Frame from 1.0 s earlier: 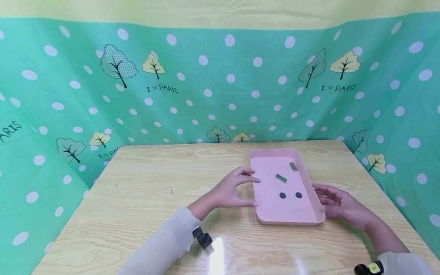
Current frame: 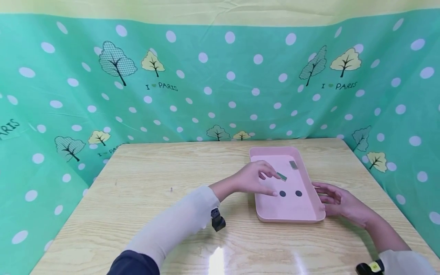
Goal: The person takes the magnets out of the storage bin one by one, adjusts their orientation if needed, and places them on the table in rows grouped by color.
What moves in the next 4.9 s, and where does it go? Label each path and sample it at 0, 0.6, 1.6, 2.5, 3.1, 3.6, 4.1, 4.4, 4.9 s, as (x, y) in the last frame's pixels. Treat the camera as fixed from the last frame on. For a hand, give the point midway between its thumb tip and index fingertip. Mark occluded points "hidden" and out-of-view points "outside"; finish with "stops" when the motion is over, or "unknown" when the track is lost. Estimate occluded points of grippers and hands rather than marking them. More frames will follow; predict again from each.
round black magnet: (283, 194) (283, 194) hidden (284, 194) (284, 193) (288, 191) (291, 191) (289, 190) (282, 187)
left hand: (277, 188) (284, 195) (287, 195) (285, 197) (283, 195) (288, 193) (292, 193) (289, 193) (282, 189)

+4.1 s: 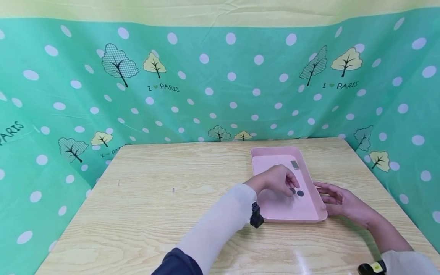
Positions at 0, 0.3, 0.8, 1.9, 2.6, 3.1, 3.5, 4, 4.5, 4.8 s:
round black magnet: (293, 191) (290, 190) (283, 187) (264, 181) (247, 177) (234, 175) (223, 175) (211, 179) (198, 180) (193, 180)
left hand: (293, 193) (291, 193) (284, 189) (264, 183) (247, 177) (234, 177) (223, 177) (209, 181) (196, 182) (192, 182)

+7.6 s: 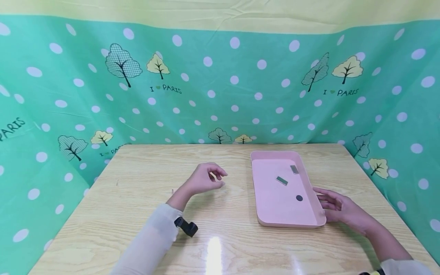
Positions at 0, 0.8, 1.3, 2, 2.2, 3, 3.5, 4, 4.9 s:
left hand: (223, 181) (234, 185) (246, 187) (269, 193) (272, 195) (285, 198) (291, 205) (300, 203) (304, 198)

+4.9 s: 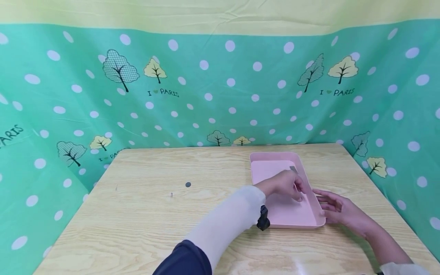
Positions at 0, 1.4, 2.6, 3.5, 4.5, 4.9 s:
round black magnet: hidden (299, 199) (298, 201) (298, 201) (296, 192) (293, 191)
left hand: (302, 198) (298, 202) (297, 200) (295, 205) (295, 195) (291, 195)

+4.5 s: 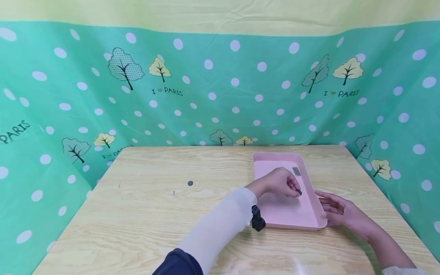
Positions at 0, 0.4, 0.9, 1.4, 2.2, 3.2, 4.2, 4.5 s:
round black magnet: (299, 192) (295, 192) (290, 189) (283, 188) (264, 183) (240, 182) (218, 176) (213, 177)
left hand: (297, 196) (294, 195) (289, 192) (281, 192) (262, 186) (238, 185) (216, 180) (211, 181)

